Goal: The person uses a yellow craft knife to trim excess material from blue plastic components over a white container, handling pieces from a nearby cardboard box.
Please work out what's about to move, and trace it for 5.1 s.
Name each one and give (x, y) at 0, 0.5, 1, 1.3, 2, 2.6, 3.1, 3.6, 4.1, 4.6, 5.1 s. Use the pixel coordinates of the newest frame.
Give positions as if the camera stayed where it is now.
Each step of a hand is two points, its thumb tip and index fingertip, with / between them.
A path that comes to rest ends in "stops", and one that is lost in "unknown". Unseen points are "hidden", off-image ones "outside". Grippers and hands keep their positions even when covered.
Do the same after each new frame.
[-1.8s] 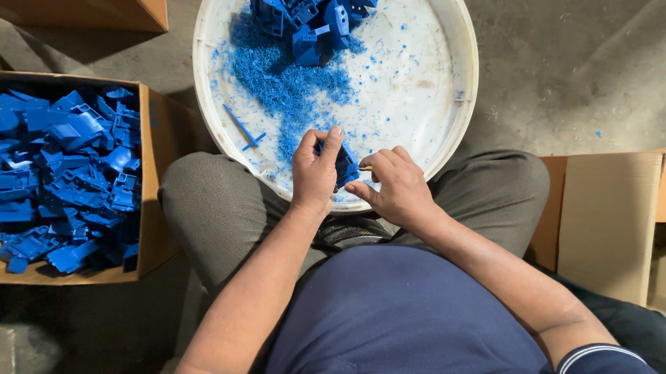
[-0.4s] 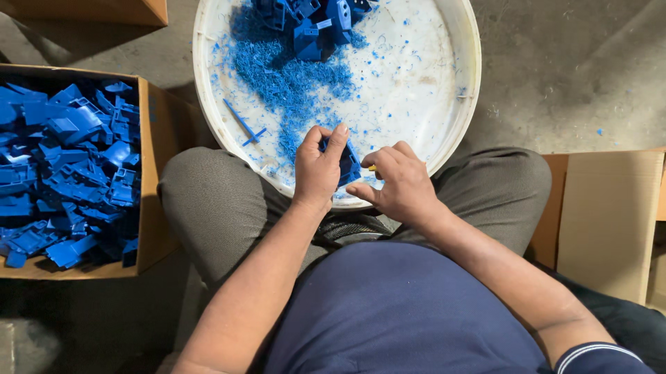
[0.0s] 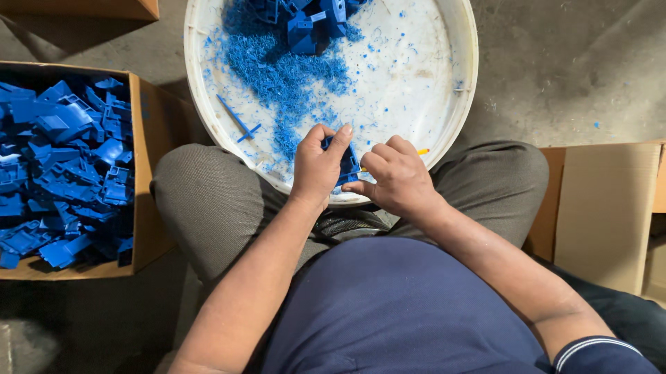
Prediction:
blue plastic housing: (346, 166) (346, 165) (350, 169) (354, 165) (345, 107) (332, 87) (349, 91) (363, 112) (356, 109) (358, 106) (350, 99)
yellow craft knife: (387, 162) (374, 173) (394, 160) (405, 152) (369, 95) (380, 100) (383, 128) (369, 137) (370, 132) (378, 121) (381, 125)
left hand: (349, 128)/(340, 146) (349, 127)/(343, 146) (361, 135)/(354, 151) (359, 132)/(353, 148) (334, 90)/(323, 82) (322, 69)/(319, 83) (340, 61)/(338, 65) (350, 84)/(347, 92) (344, 82)/(342, 91) (344, 80)/(342, 89) (338, 72)/(334, 84)
right hand: (347, 191)/(370, 171) (351, 190)/(369, 173) (360, 180)/(357, 175) (383, 156)/(386, 161) (329, 87)/(342, 72) (378, 118)/(367, 97) (392, 142)/(366, 131) (377, 147)/(363, 150) (380, 150)/(368, 128) (383, 143)/(378, 127) (388, 141)/(388, 132)

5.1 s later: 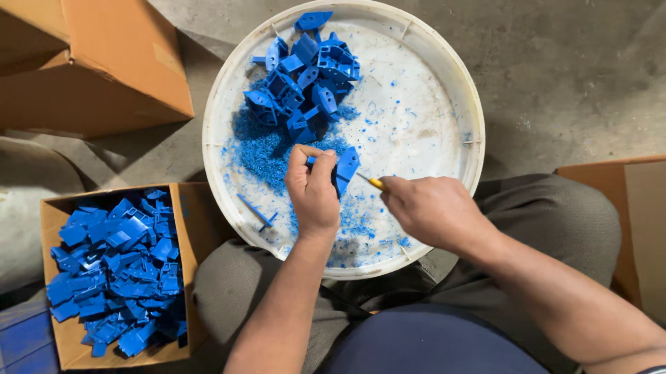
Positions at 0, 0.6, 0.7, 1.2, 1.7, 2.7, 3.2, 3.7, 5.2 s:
blue plastic housing: (342, 170) (342, 173) (348, 167) (346, 172) (347, 176) (351, 178) (371, 166) (385, 175) (355, 182)
yellow craft knife: (377, 184) (369, 190) (378, 173) (369, 188) (365, 201) (367, 204) (398, 163) (417, 142) (392, 191)
left hand: (329, 153)/(327, 162) (333, 154)/(328, 147) (335, 154)/(331, 144) (337, 152)/(335, 157) (336, 159)/(333, 164) (338, 161)/(336, 166) (359, 147)/(359, 149) (402, 166)/(381, 160) (378, 213)/(369, 169)
right hand: (384, 197)/(387, 188) (376, 206)/(366, 183) (383, 191)/(371, 173) (378, 205)/(376, 192) (372, 213)/(370, 210) (375, 220)/(371, 205) (385, 176)/(396, 188) (401, 160)/(399, 154) (401, 196)/(389, 182)

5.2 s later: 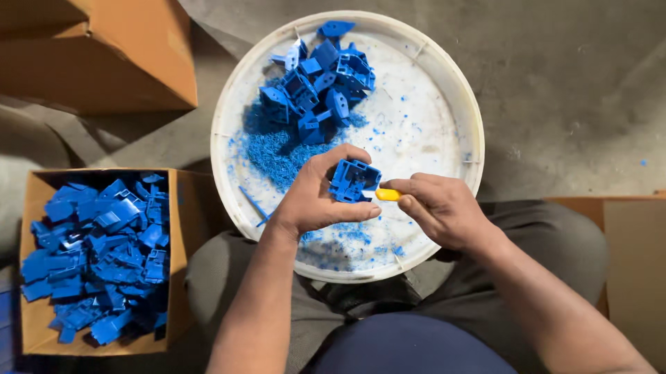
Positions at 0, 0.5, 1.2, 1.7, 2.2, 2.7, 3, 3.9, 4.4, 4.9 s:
yellow craft knife: (389, 194) (378, 201) (378, 187) (378, 191) (377, 186) (392, 177) (385, 191) stops
left hand: (375, 215)/(369, 169) (380, 225)/(377, 185) (393, 204)/(370, 176) (391, 201)/(368, 177) (398, 194)/(369, 170) (394, 199)/(365, 164) (392, 214)/(371, 173) (390, 215)/(371, 175) (393, 204)/(369, 175) (387, 202)/(369, 173)
right hand: (398, 200)/(386, 185) (389, 210)/(388, 194) (390, 199)/(386, 184) (386, 200)/(382, 188) (389, 196)/(385, 183) (400, 185)/(391, 185) (394, 196)/(390, 190) stops

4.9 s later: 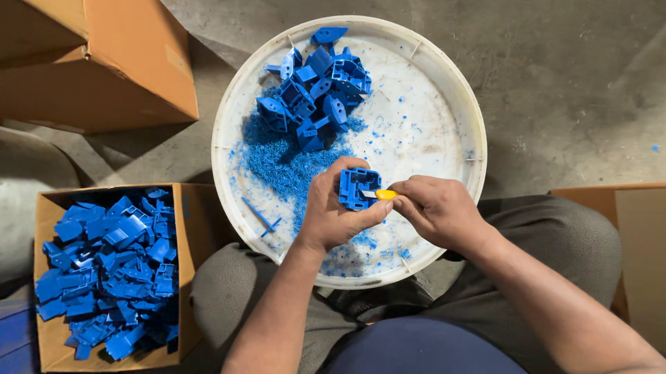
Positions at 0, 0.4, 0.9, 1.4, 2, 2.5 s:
left hand: (389, 207)/(371, 177) (388, 210)/(370, 182) (387, 202)/(367, 172) (376, 201)/(364, 172) (377, 206)/(368, 178) (395, 195)/(366, 175)
right hand: (393, 201)/(391, 192) (393, 204)/(391, 193) (391, 195)/(390, 192) (390, 193)/(395, 195) (387, 197)/(388, 195) (393, 198)/(382, 179)

